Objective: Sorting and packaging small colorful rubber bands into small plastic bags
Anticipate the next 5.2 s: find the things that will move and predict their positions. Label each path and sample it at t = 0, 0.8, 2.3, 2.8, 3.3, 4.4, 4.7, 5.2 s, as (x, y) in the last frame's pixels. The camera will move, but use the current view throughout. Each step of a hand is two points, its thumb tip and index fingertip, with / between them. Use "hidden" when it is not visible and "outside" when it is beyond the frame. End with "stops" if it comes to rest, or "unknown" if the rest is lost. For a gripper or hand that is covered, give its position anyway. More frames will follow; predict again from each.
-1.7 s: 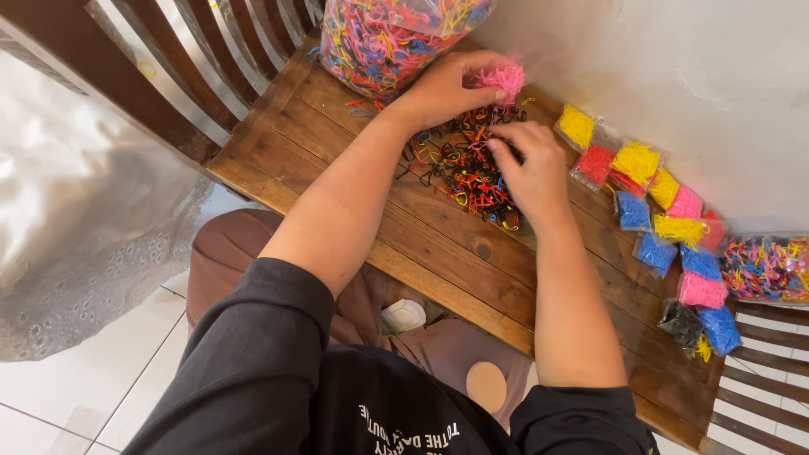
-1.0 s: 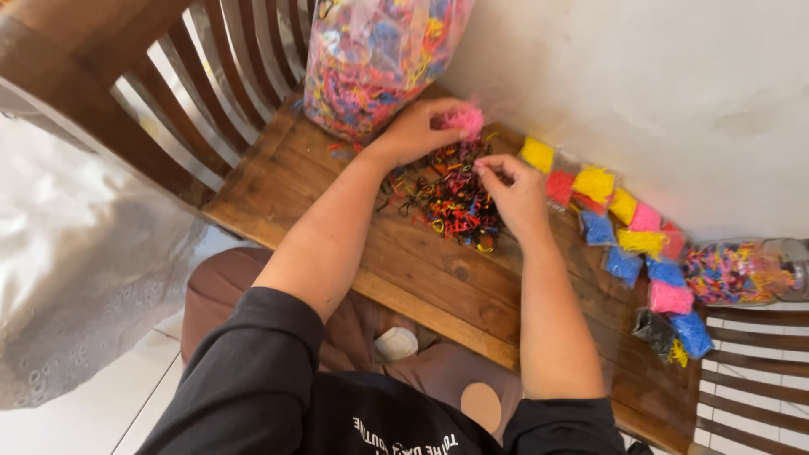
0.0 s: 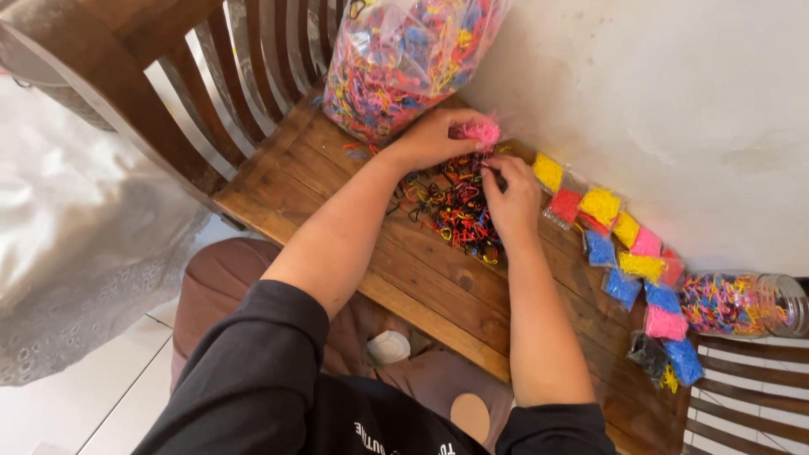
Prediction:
small plastic bag of pink rubber bands: (480, 130) (481, 131) (482, 131) (483, 131) (483, 131) (484, 136) (484, 136) (489, 150)
pinch of pink rubber bands: hidden hidden (466, 203) (467, 198) hidden (496, 181) (509, 173) (531, 156)
left hand: (483, 146)/(495, 123) (481, 144)/(493, 124) (484, 145)/(494, 127) (481, 143)/(495, 126) (480, 144)/(495, 121) (483, 150)/(496, 132) (481, 150)/(496, 132) (488, 162)/(500, 150)
right hand: (485, 167)/(485, 161) (514, 178)/(506, 178) (474, 211)/(471, 203) (471, 201)/(471, 195) (467, 206)/(466, 202) (496, 187)/(491, 169) (510, 176)/(507, 157) (541, 154)/(542, 137)

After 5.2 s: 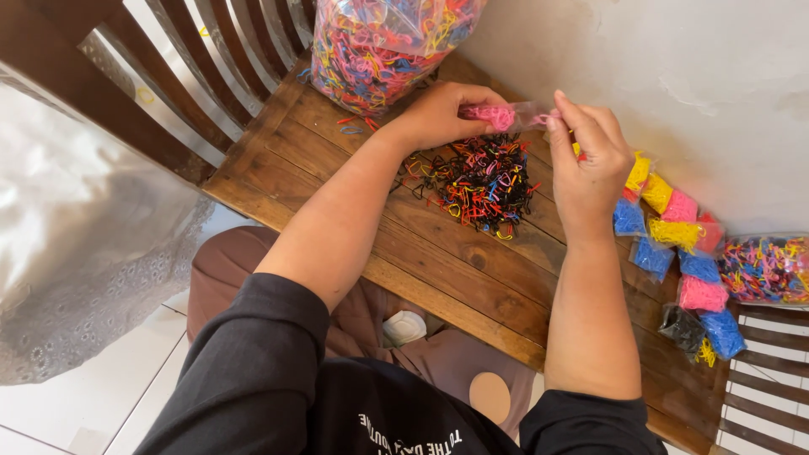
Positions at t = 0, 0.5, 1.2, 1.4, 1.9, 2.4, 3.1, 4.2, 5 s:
small plastic bag of pink rubber bands: (498, 116) (494, 98) (497, 96) (497, 95) (495, 96) (496, 97) (498, 98) (501, 117) (496, 98)
pinch of pink rubber bands: hidden hidden hidden hidden (501, 153) (487, 160) (508, 149) (538, 116) hidden
left hand: (496, 130)/(509, 115) (493, 116)/(506, 94) (496, 114)/(507, 93) (494, 114)/(507, 93) (496, 113)/(510, 88) (499, 118)/(510, 93) (494, 115)/(509, 95) (499, 134)/(513, 113) (490, 114)/(506, 88)
right hand: (556, 116)/(557, 96) (546, 141)/(544, 132) (508, 159)/(509, 157) (491, 175)/(491, 167) (499, 162)/(502, 157) (488, 159)/(485, 154) (505, 156)/(513, 143) (554, 117)/(550, 110) (497, 158)/(495, 155)

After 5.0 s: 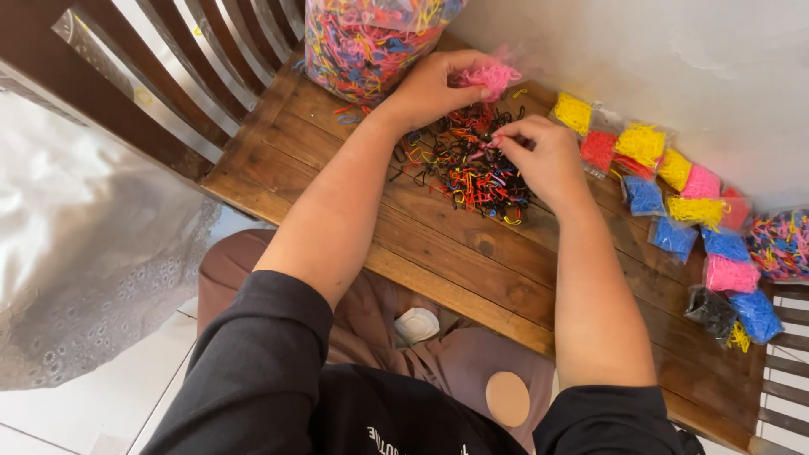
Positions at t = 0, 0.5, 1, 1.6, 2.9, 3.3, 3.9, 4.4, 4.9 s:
right hand: (497, 140)/(495, 137) (520, 137)/(516, 126) (511, 136)/(509, 132) (484, 149)/(484, 147) (490, 157)/(487, 155) (492, 154)/(491, 152) (495, 137)/(491, 131) (521, 131)/(514, 120) (513, 130)/(514, 108)

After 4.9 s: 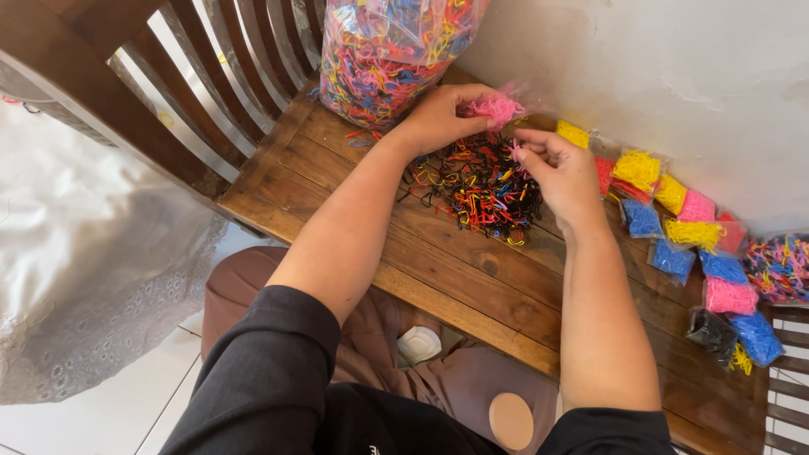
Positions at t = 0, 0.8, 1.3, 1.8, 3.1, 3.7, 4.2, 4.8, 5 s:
small plastic bag of pink rubber bands: (498, 109) (497, 107) (497, 109) (495, 109) (502, 126) (496, 109) stops
pinch of pink rubber bands: (517, 150) (513, 154) (512, 158) (496, 167) (541, 121) hidden hidden hidden hidden
left hand: (494, 124)/(507, 102) (494, 124)/(507, 103) (496, 124)/(509, 103) (491, 125)/(506, 104) (502, 144)/(515, 121) (496, 128)/(508, 108) stops
right hand: (515, 153)/(515, 133) (523, 153)/(522, 146) (516, 153)/(520, 150) (500, 170)/(492, 156) (547, 123)/(542, 113) (507, 156)/(506, 154) (504, 155)/(503, 158) (517, 172)/(514, 157) (521, 174)/(514, 167)

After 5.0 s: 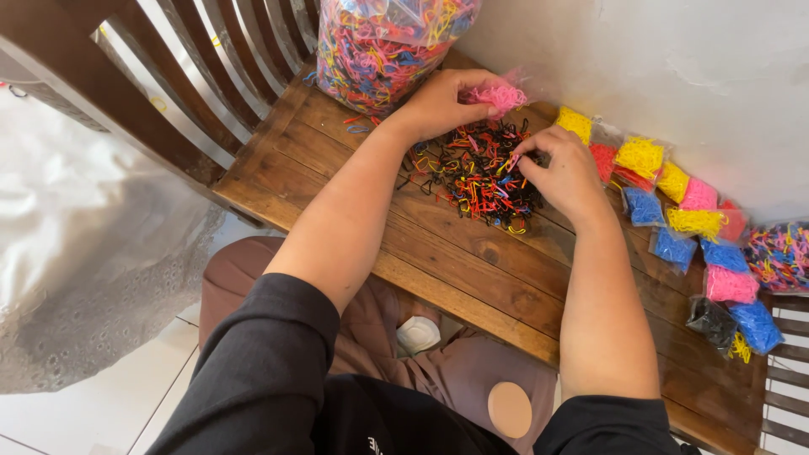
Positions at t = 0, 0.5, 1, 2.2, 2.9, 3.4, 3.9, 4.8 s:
small plastic bag of pink rubber bands: (499, 95) (498, 99) (499, 102) (498, 99) (500, 101) (500, 102) (504, 112) (498, 93)
left hand: (496, 113)/(509, 94) (497, 116)/(511, 99) (498, 117)/(510, 98) (505, 117)/(515, 91) (495, 117)/(511, 94) (496, 118)/(510, 95) (499, 127)/(511, 114) (498, 110)/(506, 91)
right hand: (524, 162)/(517, 155) (527, 150)/(519, 146) (522, 165)/(505, 154) (543, 144)/(518, 133) (504, 149)/(502, 143) (525, 137)/(526, 136) (548, 110)/(545, 104) (495, 144)/(496, 145)

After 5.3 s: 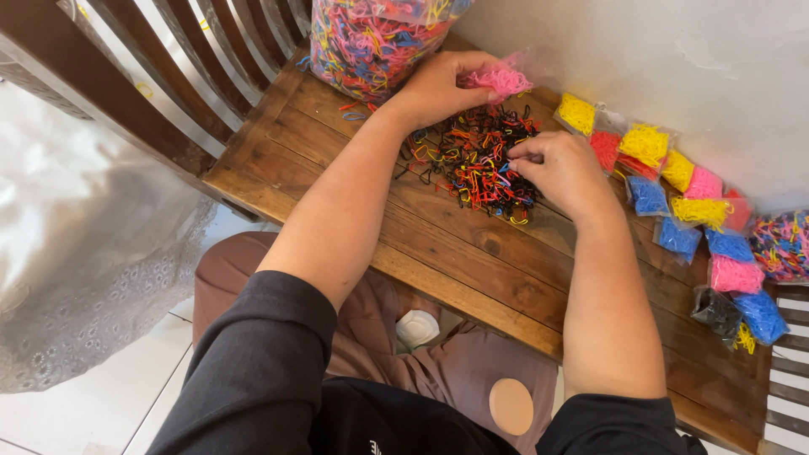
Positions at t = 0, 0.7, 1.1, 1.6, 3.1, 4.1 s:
small plastic bag of pink rubber bands: (502, 80) (501, 84) (502, 85) (502, 88) (602, 96) hidden
left hand: (500, 99)/(511, 78) (499, 103)/(511, 82) (497, 103)/(511, 83) (496, 109)/(508, 87) (500, 64)/(513, 50) (507, 77)/(515, 76)
right hand: (510, 166)/(508, 156) (532, 125)/(528, 120) (534, 128)/(535, 123) (538, 135)/(537, 127) (631, 93)/(635, 81) (529, 211)/(539, 140)

